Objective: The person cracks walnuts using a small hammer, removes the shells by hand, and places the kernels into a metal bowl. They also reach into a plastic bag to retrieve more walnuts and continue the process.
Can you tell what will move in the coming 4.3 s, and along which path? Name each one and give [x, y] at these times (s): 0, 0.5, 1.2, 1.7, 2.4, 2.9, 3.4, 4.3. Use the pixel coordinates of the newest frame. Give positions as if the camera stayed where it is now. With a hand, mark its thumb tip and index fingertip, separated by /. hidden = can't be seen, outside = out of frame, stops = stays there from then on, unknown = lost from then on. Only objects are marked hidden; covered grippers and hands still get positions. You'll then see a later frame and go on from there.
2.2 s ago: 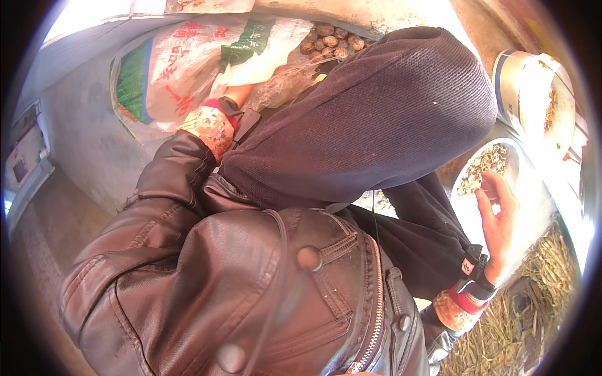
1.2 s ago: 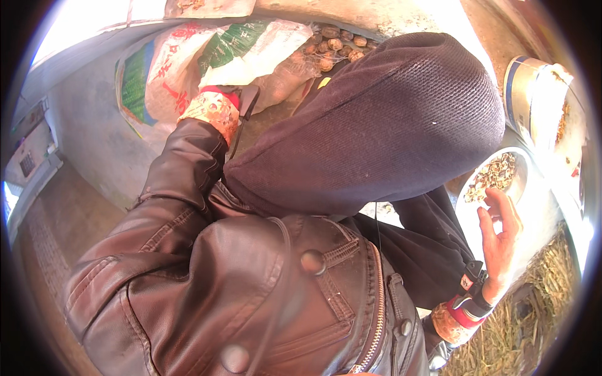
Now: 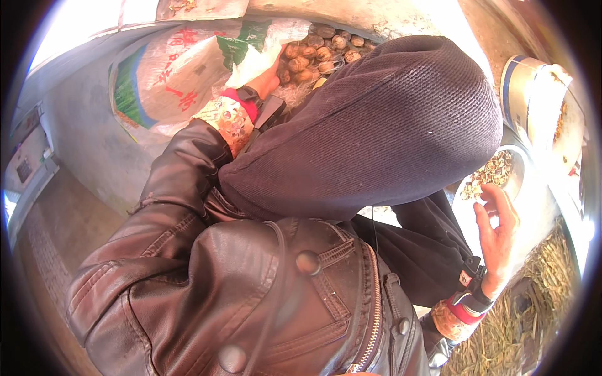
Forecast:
handful of whole walnuts: [301, 60] [303, 61] [305, 62] [311, 54] [325, 47] [383, 84] stops
left hand: [284, 43]/[292, 51] [340, 48]/[342, 40] [298, 88]/[285, 65] [314, 56]/[304, 50] [340, 64]/[342, 54] [281, 54]/[275, 51] [257, 59]/[243, 52] [337, 45]/[331, 50]

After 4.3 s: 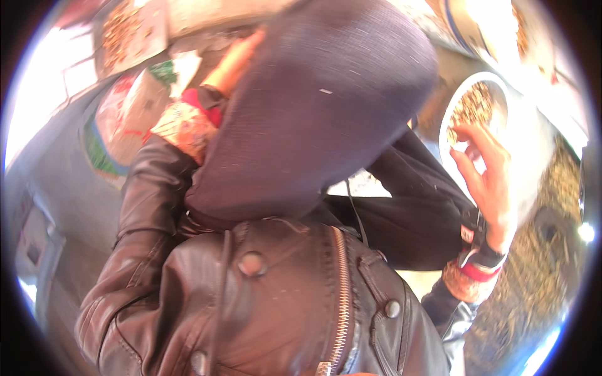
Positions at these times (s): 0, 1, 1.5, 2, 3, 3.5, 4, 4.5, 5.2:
red-headed hammer with yellow handle: hidden [403, 91] [401, 88] [393, 101] [406, 107] [411, 110] [396, 104] [403, 106] [418, 106]
brown walnut: hidden hidden [364, 81] [369, 81] [376, 80] [376, 80] [371, 79] [371, 79] [398, 91]
left hand: [264, 36]/[264, 43] [378, 82]/[376, 74] [362, 86]/[362, 73] [369, 83]/[373, 74] [375, 88]/[380, 77] [375, 87]/[376, 74] [372, 87]/[377, 76] [370, 85]/[376, 74] [397, 88]/[400, 85]
right hand: [460, 152]/[460, 128] [401, 115]/[411, 107] [391, 89]/[388, 86] [384, 109]/[393, 98] [392, 110]/[403, 102] [396, 113]/[408, 105] [382, 111]/[393, 101] [388, 109]/[401, 101] [396, 102]/[403, 89]

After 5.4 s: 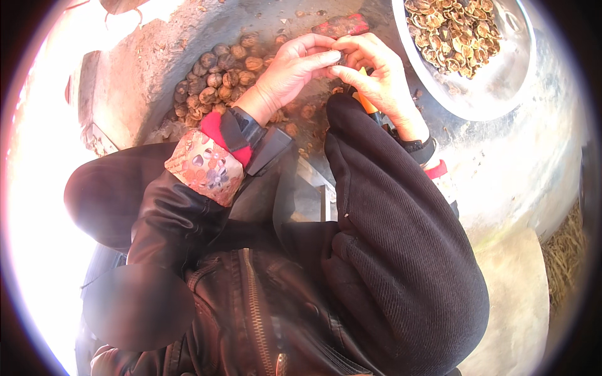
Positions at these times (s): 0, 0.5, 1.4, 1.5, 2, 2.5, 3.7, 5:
brown walnut: [339, 56] [340, 55] [341, 51] [349, 51] [351, 50] [344, 47] [350, 56] [355, 47]
left hand: [332, 53]/[338, 46] [324, 50]/[348, 41] [327, 32]/[350, 34] [338, 42]/[350, 38] [339, 44]/[346, 38] [348, 55]/[348, 39] [344, 59]/[353, 33] [341, 44]/[350, 39]
right hand: [337, 71]/[336, 45] [355, 64]/[357, 43] [342, 65]/[348, 39] [347, 65]/[350, 38] [352, 60]/[357, 34] [359, 60]/[362, 42] [351, 75]/[352, 42] [360, 59]/[366, 39]

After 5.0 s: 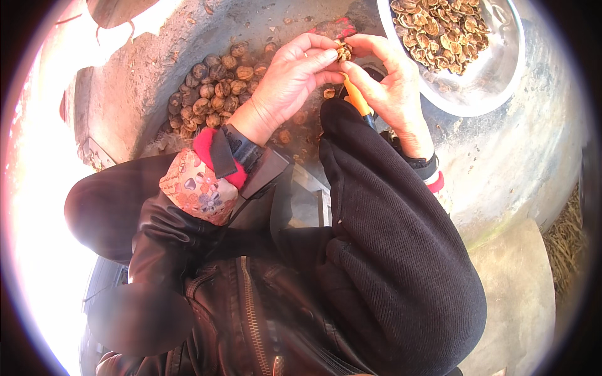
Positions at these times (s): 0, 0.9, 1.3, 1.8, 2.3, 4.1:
brown walnut: [342, 52] [343, 61] [342, 61] [342, 66] [339, 61] hidden
left hand: [328, 50]/[337, 44] [344, 61]/[340, 59] [336, 52]/[345, 54] [339, 53]/[342, 56] [343, 61]/[339, 60] [182, 92]/[218, 52]
right hand: [348, 63]/[353, 43] [347, 72]/[341, 53] [346, 74]/[343, 49] [346, 75]/[344, 51] [345, 74]/[342, 55] unknown

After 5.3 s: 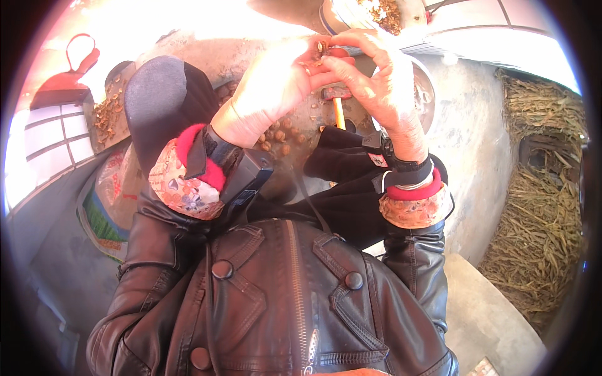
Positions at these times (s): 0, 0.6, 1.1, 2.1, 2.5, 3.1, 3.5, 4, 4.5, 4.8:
red-headed hammer with yellow handle: [338, 108] [338, 108] [338, 108] [338, 108] [321, 114] [319, 108] [327, 110] [330, 109] [321, 108] [318, 109]
brown walnut: [320, 48] [305, 64] hidden hidden hidden hidden hidden hidden hidden hidden
left hand: [309, 40]/[338, 39] [305, 40]/[328, 41] [99, 59]/[114, 35] [289, 100]/[286, 90] [287, 107]/[286, 95] [292, 107]/[290, 95] [292, 106]/[291, 96] stops
right hand: [329, 57]/[335, 46] [386, 12]/outside [346, 35]/[355, 11] [349, 153]/[347, 144] [316, 121]/[321, 119] [314, 119]/[320, 103] [319, 121]/[328, 105] [322, 119]/[330, 104] [317, 120]/[326, 102] [316, 121]/[323, 103]

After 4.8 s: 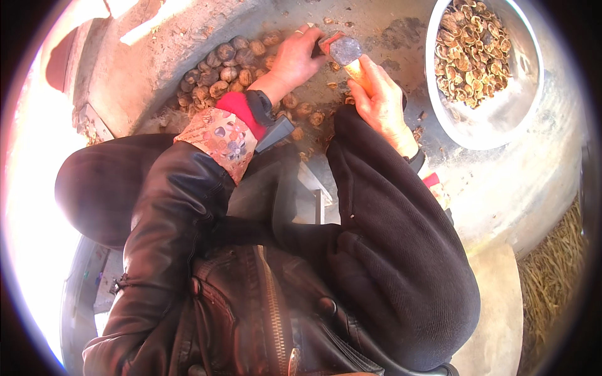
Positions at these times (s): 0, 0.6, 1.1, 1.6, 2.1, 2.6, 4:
red-headed hammer with yellow handle: [353, 68] [359, 69] [348, 63] [377, 58] [390, 78] stops
brown walnut: [318, 47] [317, 45] [312, 45] [332, 39] [377, 37] [555, 210] [171, 148]
left hand: [325, 57]/[322, 38] [324, 55]/[317, 35] [320, 54]/[312, 37] [334, 53]/[331, 33] [375, 53]/[384, 23] unknown
right hand: [354, 83]/[363, 55] [356, 84]/[368, 58] [350, 80]/[357, 52] [372, 71]/[381, 55] [383, 57]/[391, 37] unknown

